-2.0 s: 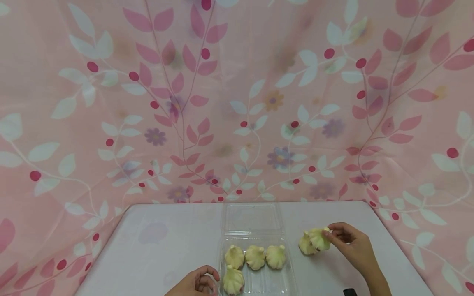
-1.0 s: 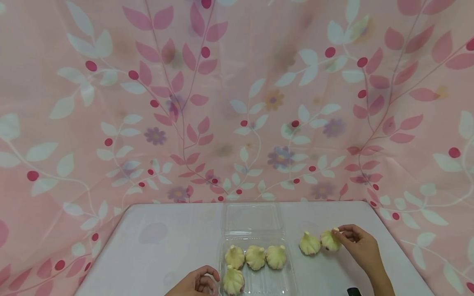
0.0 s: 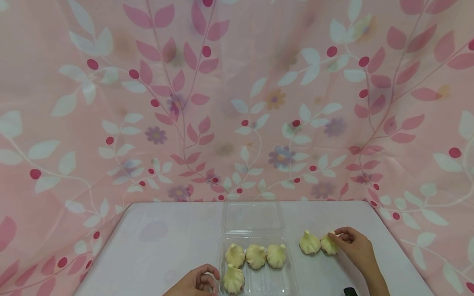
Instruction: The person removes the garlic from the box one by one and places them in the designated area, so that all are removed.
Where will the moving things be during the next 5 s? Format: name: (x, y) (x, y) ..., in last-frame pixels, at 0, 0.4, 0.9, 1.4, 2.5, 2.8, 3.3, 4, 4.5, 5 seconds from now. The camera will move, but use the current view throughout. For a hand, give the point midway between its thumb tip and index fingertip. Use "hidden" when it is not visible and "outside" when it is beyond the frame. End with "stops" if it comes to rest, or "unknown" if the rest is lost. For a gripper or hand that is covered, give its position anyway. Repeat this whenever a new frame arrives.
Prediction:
right hand: (332, 235) (331, 235) (329, 235) (321, 235) (297, 243) (292, 244) (284, 247) (273, 252) (264, 257) (253, 263)

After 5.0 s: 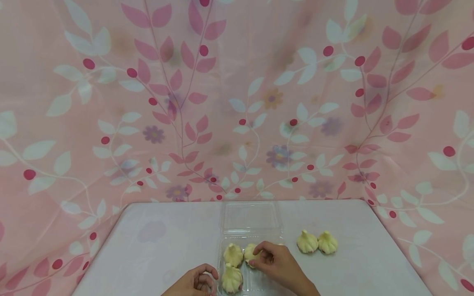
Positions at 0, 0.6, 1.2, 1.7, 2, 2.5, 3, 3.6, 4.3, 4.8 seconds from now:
garlic bulb: (232, 279) (232, 279) (232, 279) (232, 279) (232, 279) (232, 279) (230, 280) (230, 280) (235, 275) (245, 266)
right hand: (251, 262) (244, 264) (237, 266) (233, 266) (231, 268) (228, 271) (227, 273) (228, 274) (234, 269) (245, 262)

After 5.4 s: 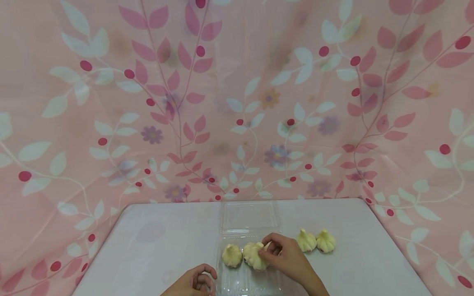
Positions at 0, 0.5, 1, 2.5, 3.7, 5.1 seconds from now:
garlic bulb: (256, 257) (268, 253) (278, 244) (313, 229) (340, 227) (344, 240)
right hand: (259, 252) (267, 247) (279, 240) (319, 224) (345, 220) (350, 235)

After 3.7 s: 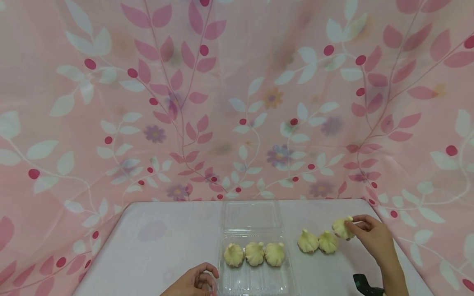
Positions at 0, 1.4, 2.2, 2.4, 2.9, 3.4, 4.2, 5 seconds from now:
garlic bulb: (343, 229) (346, 242) (345, 242) (345, 242) (349, 243) stops
right hand: (348, 222) (353, 237) (351, 236) (350, 235) (347, 231) (336, 229) (322, 229) (310, 231)

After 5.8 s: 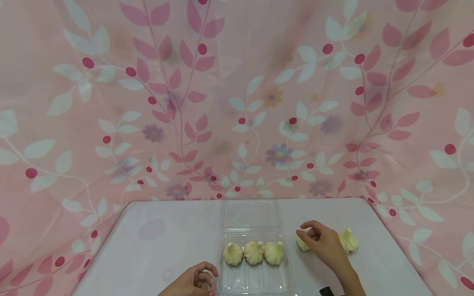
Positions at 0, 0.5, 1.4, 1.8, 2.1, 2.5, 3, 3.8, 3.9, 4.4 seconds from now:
right hand: (298, 232) (292, 233) (283, 242) (281, 245) (280, 247) (279, 248) (278, 250) (278, 248) (278, 247) (281, 243)

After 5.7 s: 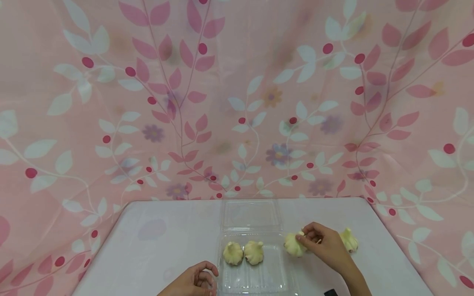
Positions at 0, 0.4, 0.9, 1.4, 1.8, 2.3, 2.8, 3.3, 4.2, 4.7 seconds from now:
garlic bulb: (295, 244) (300, 247) (305, 251) (309, 255) (311, 259) (313, 262) (314, 262) (315, 262) (319, 266) (319, 266)
right hand: (300, 238) (305, 241) (310, 244) (314, 248) (315, 251) (316, 253) (314, 253) (314, 251) (310, 246) (300, 242)

